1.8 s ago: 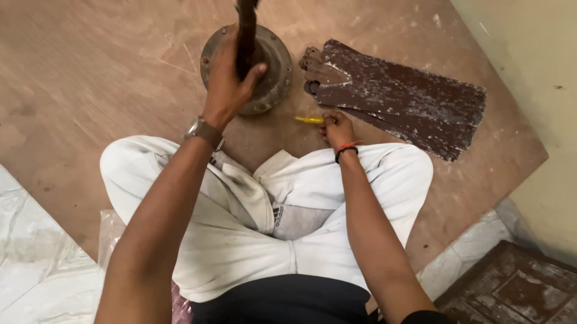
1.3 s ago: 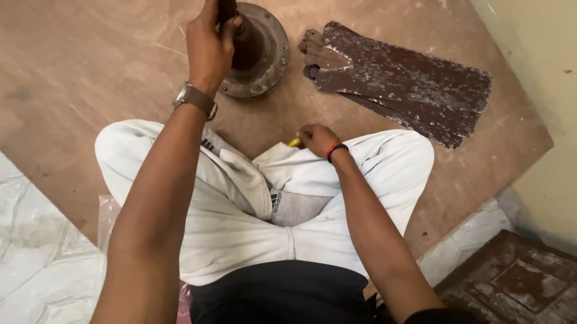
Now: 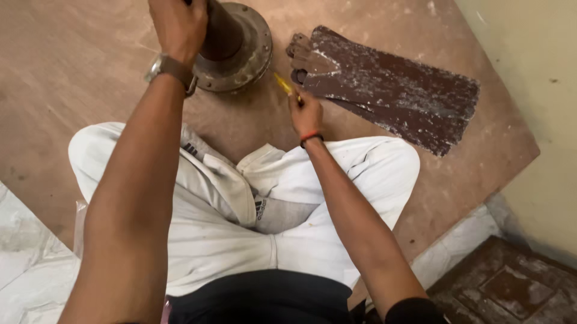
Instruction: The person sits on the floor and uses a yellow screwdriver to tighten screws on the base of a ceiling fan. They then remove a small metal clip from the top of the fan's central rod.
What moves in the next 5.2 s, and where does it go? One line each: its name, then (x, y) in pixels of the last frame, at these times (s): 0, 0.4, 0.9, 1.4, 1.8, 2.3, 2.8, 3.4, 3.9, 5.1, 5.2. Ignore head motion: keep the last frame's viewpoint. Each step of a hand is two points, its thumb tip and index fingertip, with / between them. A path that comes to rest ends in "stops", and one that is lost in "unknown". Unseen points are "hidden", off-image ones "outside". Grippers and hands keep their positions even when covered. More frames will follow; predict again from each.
ceiling fan motor with rod: (225, 45) (228, 41) (227, 42) (234, 45) (235, 49) stops
yellow screwdriver: (285, 86) (279, 48) (279, 71) (280, 94) (266, 122) (306, 80) (288, 56) (283, 59) (272, 64) (279, 66) (278, 66)
left hand: outside (200, 2)/outside (204, 0)/outside (226, 14)/outside (237, 21)/(215, 5) (252, 81)/(202, 25) (255, 83)/(209, 31) stops
right hand: (290, 94)/(293, 89) (288, 53)/(282, 46) (284, 70)/(281, 67) (299, 100)/(290, 91) (281, 121)/(278, 109) (313, 87)/(314, 74) (291, 59)/(291, 42) (287, 62)/(285, 42) (277, 61)/(272, 35) (273, 54)/(303, 59) (272, 52)/(300, 59)

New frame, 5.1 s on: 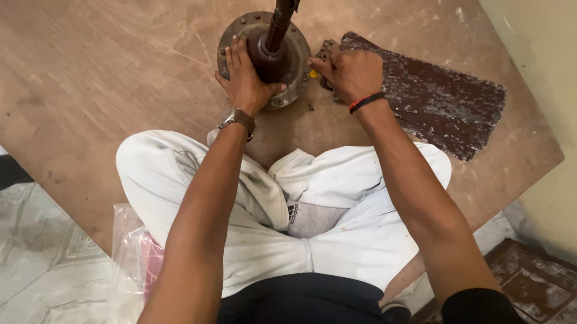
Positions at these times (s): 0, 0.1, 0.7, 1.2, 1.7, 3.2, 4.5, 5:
yellow screwdriver: (314, 74) (313, 74) (313, 69) (313, 72) (312, 74) (313, 73) (297, 25) (311, 41)
right hand: (309, 62)/(337, 67) (308, 61)/(334, 67) (316, 60)/(316, 40) (319, 68)/(315, 41) (320, 72)/(312, 51) (322, 74)/(320, 63) (313, 98)/(328, 106) (313, 54)/(311, 42)

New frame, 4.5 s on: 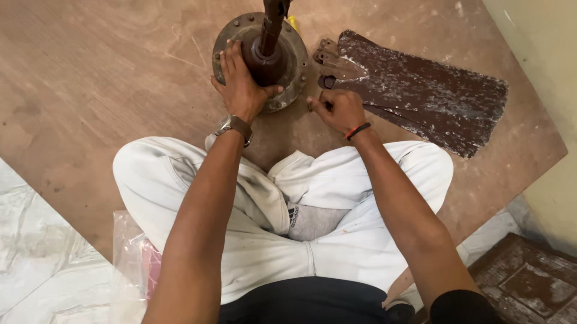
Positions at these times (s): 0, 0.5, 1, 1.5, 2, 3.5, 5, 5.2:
yellow screwdriver: (293, 23) (307, 40) (322, 58) (337, 76) (332, 80) (311, 66) stops
left hand: (281, 90)/(237, 41) (280, 90)/(233, 44) (273, 80)/(230, 37) (279, 82)/(229, 39) (279, 87)/(231, 43) stops
right hand: (310, 98)/(326, 106) (311, 53)/(309, 40) (301, 61)/(300, 43) (339, 78)/(343, 71) (334, 96)/(342, 76) (324, 68)/(316, 36) (312, 53)/(325, 47) (310, 59)/(316, 54)

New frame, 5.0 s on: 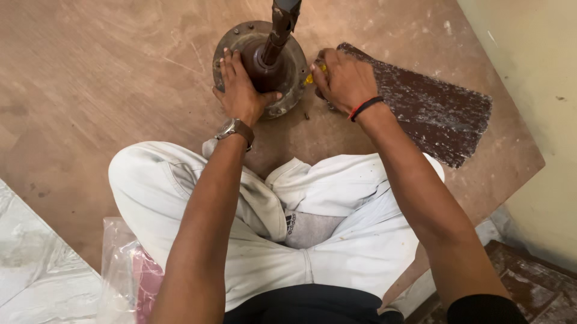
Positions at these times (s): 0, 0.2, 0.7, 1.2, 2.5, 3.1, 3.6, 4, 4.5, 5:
right hand: (313, 67)/(325, 62) (312, 73)/(318, 67) (314, 73)/(319, 69) (308, 76)/(319, 67) (313, 68)/(318, 63) (315, 79)/(325, 65) (306, 74)/(327, 66) (313, 76)/(326, 62) stops

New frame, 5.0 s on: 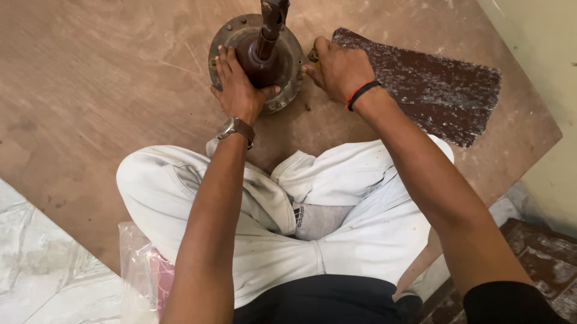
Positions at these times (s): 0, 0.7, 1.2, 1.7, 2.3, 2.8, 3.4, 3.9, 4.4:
yellow screwdriver: (312, 68) (303, 73) hidden hidden (316, 75) (308, 110) (326, 65) (313, 63) (329, 74)
small dark screw: (307, 106) (307, 106) (307, 106) (307, 106) (307, 106) (307, 87) (307, 65) hidden hidden
right hand: (307, 69)/(323, 51) (305, 69)/(314, 52) (307, 72)/(318, 58) (304, 74)/(316, 61) (316, 69)/(315, 69) (307, 114)/(309, 107) (312, 70)/(310, 63) (304, 69)/(308, 57) (318, 59)/(315, 54)

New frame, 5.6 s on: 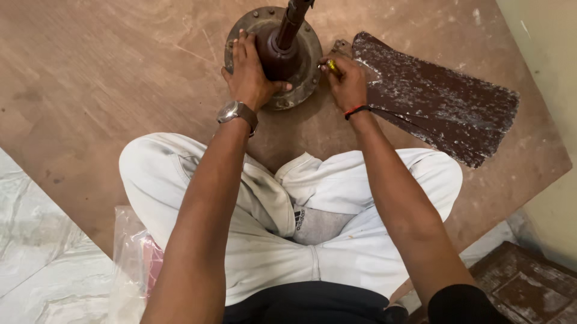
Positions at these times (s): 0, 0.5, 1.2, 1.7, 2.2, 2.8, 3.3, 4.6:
yellow screwdriver: (332, 66) (330, 66) (328, 65) (328, 60) (330, 64) (333, 66) (332, 66) (342, 56)
right hand: (323, 68)/(324, 61) (327, 70)/(324, 60) (331, 73)/(324, 61) (327, 68)/(329, 61) (316, 66)/(332, 59) (325, 71)/(325, 60) (321, 69)/(327, 60) (343, 56)/(351, 38)

